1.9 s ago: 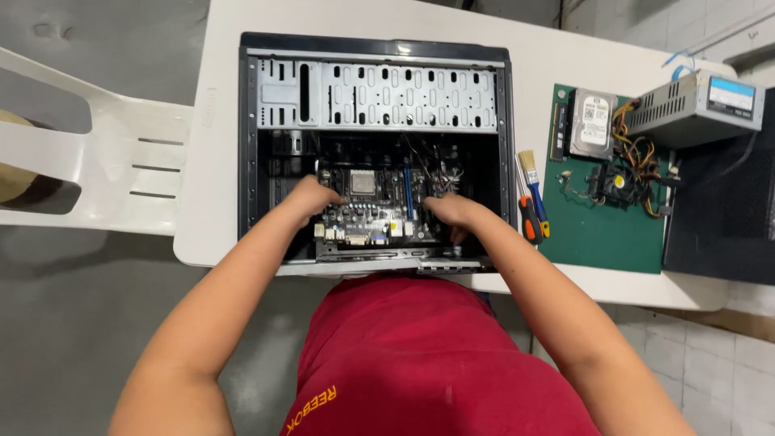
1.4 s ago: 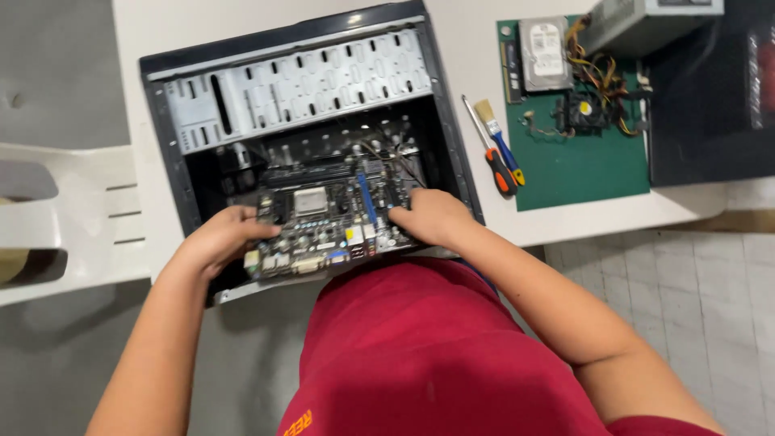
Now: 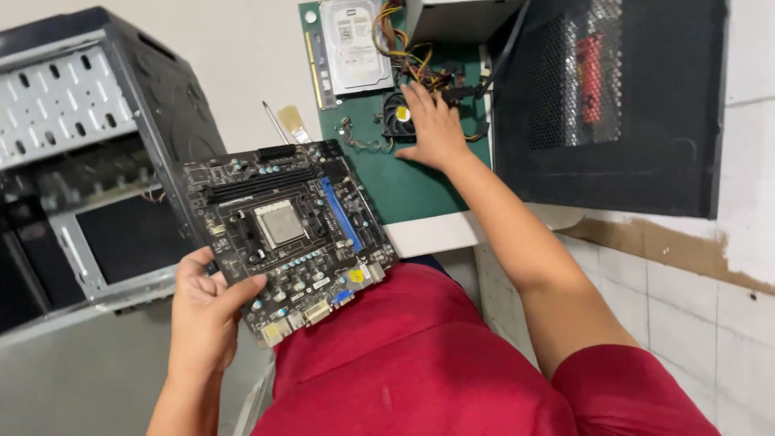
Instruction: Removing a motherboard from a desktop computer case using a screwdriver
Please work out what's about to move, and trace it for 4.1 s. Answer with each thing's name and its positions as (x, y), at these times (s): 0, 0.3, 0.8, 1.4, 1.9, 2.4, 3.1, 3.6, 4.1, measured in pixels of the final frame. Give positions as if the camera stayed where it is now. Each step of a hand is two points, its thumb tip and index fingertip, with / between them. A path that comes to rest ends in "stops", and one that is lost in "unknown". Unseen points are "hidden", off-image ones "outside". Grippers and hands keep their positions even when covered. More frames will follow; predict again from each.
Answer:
black motherboard: (291, 236) (294, 250) (222, 275) (243, 272) (378, 191) (430, 202) (438, 205) (448, 203) (453, 210)
black CPU cooler fan: (406, 116) (406, 120) (373, 172) (352, 175) stops
power supply cable bundle: (434, 70) (434, 70) (434, 70) (434, 70) (450, 82) (458, 80) stops
left hand: (260, 280)/(218, 253) (269, 297)/(225, 273) (208, 339)/(145, 327) (226, 336)/(165, 318) (355, 233)/(321, 205) (398, 238)/(380, 204) (400, 233)/(385, 210) (418, 235)/(403, 213) (368, 216)/(353, 172)
right hand: (398, 153)/(407, 88) (397, 144)/(413, 97) (360, 193)/(382, 157) (355, 190)/(357, 148) (447, 122)/(444, 109) (484, 179)/(476, 182) (511, 247)/(472, 233) (469, 247)/(457, 235) (469, 254)/(462, 251)

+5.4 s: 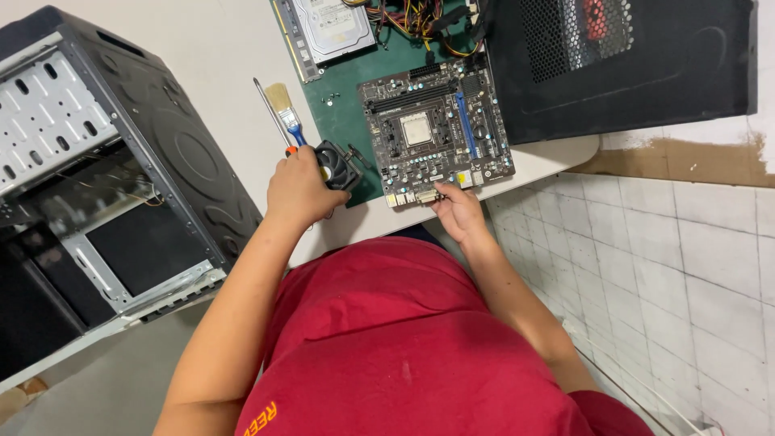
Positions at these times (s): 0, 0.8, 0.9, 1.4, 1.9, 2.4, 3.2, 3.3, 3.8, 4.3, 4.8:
black motherboard: (434, 131) (430, 137) (430, 136) (426, 150) (436, 144) (428, 119) (423, 128) (422, 126) (420, 118) stops
black CPU cooler fan: (333, 168) (337, 156) (335, 147) (342, 145) (342, 145) (342, 145) hidden hidden hidden (344, 152) (342, 155)
power supply cable bundle: (430, 21) (430, 21) (430, 21) (430, 21) (432, 19) (447, 14) (441, 45) (442, 45) (428, 37) stops
left hand: (341, 201)/(312, 165) (351, 176)/(316, 153) (352, 168)/(315, 148) (427, 106)/(434, 89) (432, 64)/(454, 52) (425, 26)/(441, 25) (429, 80)/(448, 69) (430, 87)/(452, 72) (366, 134)/(335, 86) (364, 159)/(320, 138) (352, 154)/(301, 138)
right hand: (437, 186)/(439, 186) (433, 191)/(436, 190) (435, 192)/(436, 189) (434, 201)/(434, 192) (436, 197)/(465, 211) (431, 169)/(433, 192) (423, 170)/(426, 189) (423, 170)/(426, 189) (427, 169)/(431, 190) (427, 193)/(434, 206) (378, 214)/(370, 202)

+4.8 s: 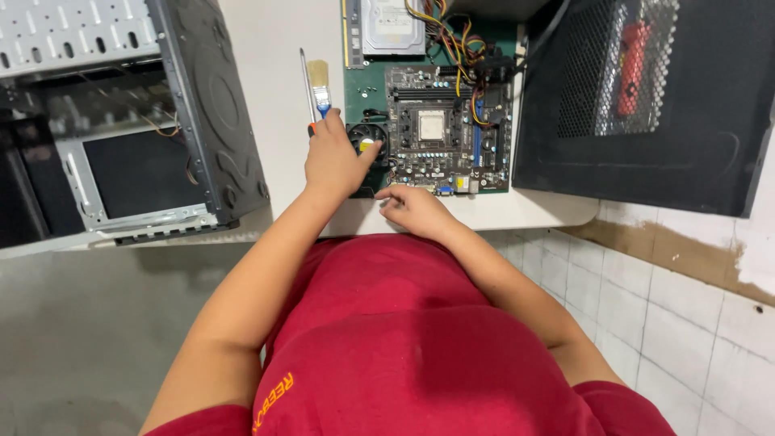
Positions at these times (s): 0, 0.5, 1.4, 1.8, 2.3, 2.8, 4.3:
metal I/O shield plate: hidden hidden hidden (78, 231) (65, 206) outside outside
left hand: (377, 147)/(334, 116) (294, 236)/(274, 204) (97, 283)/(99, 278) (117, 228)/(75, 210) (110, 219)/(93, 214) (104, 227)/(81, 213) (30, 273)/outside
right hand: (383, 211)/(378, 197) (324, 118)/(331, 108) (316, 100)/(325, 78) (93, 85)/(60, 76) (127, 179)/(90, 159) (119, 123)/(120, 110) (356, 104)/(363, 82)

